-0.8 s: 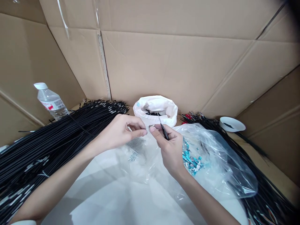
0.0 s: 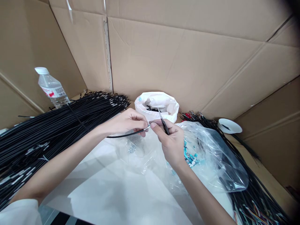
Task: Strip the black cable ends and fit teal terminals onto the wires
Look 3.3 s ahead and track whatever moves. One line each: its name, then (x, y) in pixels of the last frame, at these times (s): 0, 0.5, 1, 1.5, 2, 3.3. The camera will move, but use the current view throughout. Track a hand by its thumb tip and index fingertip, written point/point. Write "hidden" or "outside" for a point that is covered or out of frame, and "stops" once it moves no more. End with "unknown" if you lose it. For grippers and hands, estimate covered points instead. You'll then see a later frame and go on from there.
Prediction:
single black cable: (112, 137) (112, 137) (94, 134) (96, 130) (103, 134) (91, 133)
left hand: (147, 127)/(145, 135) (150, 125)/(148, 132) (147, 126)/(146, 130) (151, 121)/(150, 123) (145, 128)/(147, 131) (146, 126)/(146, 129)
right hand: (151, 123)/(150, 126) (151, 123)/(150, 126) (151, 122)/(153, 131) (157, 120)/(157, 126) (152, 124)/(154, 130) (150, 123)/(151, 128)

